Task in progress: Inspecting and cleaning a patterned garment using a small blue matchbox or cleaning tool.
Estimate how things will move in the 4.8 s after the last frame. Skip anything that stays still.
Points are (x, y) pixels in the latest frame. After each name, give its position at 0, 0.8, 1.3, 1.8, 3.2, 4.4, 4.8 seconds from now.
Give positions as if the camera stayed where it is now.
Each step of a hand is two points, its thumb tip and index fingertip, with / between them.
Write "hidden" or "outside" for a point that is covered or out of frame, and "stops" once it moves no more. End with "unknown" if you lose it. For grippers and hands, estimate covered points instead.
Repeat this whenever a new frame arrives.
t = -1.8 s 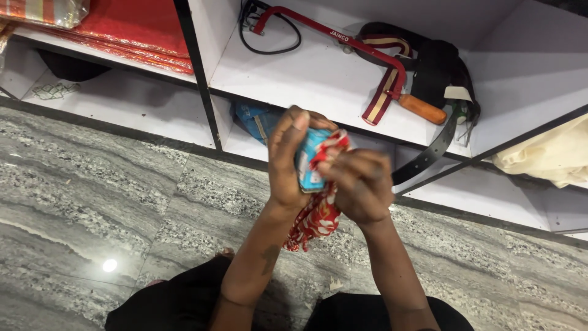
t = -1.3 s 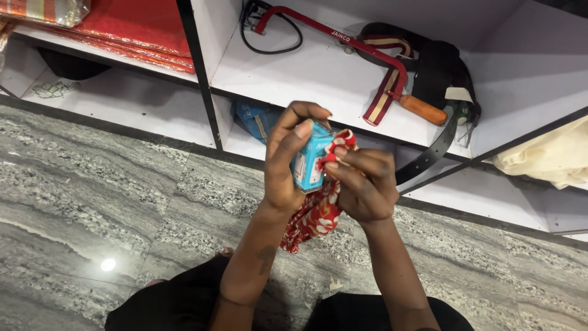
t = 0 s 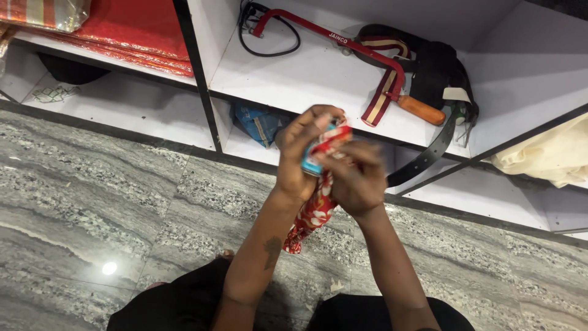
small blue box: (318, 154) (315, 138) (317, 131) (329, 144) (335, 154) (388, 83) (408, 64)
red floral cloth: (315, 204) (321, 201) (321, 205) (343, 196) (352, 218) (339, 191) (368, 179)
left hand: (321, 120)/(338, 114) (319, 116)/(333, 108) (317, 114)/(331, 98) (318, 115)/(344, 116) (349, 148)/(349, 142) (394, 59)/(393, 65) (424, 41)/(415, 50)
right hand: (326, 157)/(318, 157) (327, 152)/(322, 150) (322, 162)/(317, 155) (375, 130)/(382, 115) (360, 167)/(357, 154) (376, 124)/(368, 111) (408, 93)/(418, 85)

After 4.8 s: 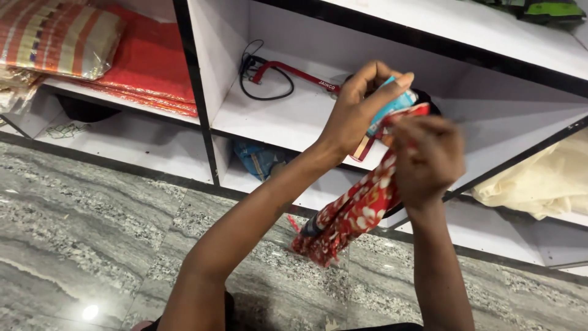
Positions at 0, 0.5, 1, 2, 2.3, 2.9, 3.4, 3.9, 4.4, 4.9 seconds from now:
small blue box: (391, 103) (396, 94) (399, 101) (408, 99) (383, 102) (396, 108) (391, 103) (381, 116) (392, 103) (390, 109)
red floral cloth: (360, 204) (355, 200) (366, 209) (358, 205) (379, 196) (357, 204) (362, 207) (364, 195) (348, 205) (350, 206)
left hand: (403, 86)/(397, 92) (412, 82)/(408, 84) (412, 85)/(408, 89) (408, 85)/(417, 88) (379, 64)/(408, 83) (402, 82)/(412, 97) (399, 76)/(416, 94) (387, 81)/(404, 93) (392, 75)/(405, 91) (396, 79)/(407, 97)
right hand: (393, 127)/(401, 121) (393, 127)/(398, 124) (389, 134)/(396, 128) (392, 124)/(396, 120) (426, 112)/(440, 107) (383, 134)/(387, 127) (382, 132)/(385, 130) (391, 123)/(398, 118) (375, 130)/(382, 127) (370, 139)/(377, 133)

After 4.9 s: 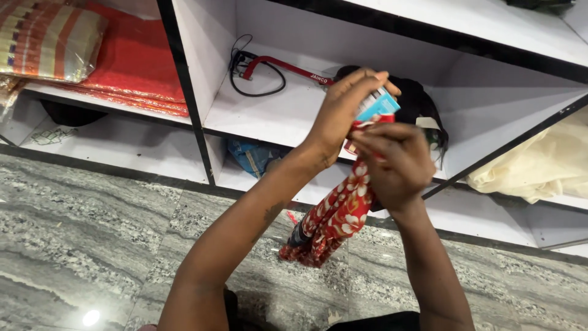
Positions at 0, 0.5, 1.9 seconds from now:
small blue box: (376, 109) (371, 120) (372, 120)
red floral cloth: (342, 208) (351, 199) (362, 198)
left hand: (380, 78)/(391, 95) (383, 80)/(396, 97) (382, 74)/(378, 110)
right hand: (357, 139)/(364, 133) (383, 122)/(393, 120) (406, 110)/(414, 108)

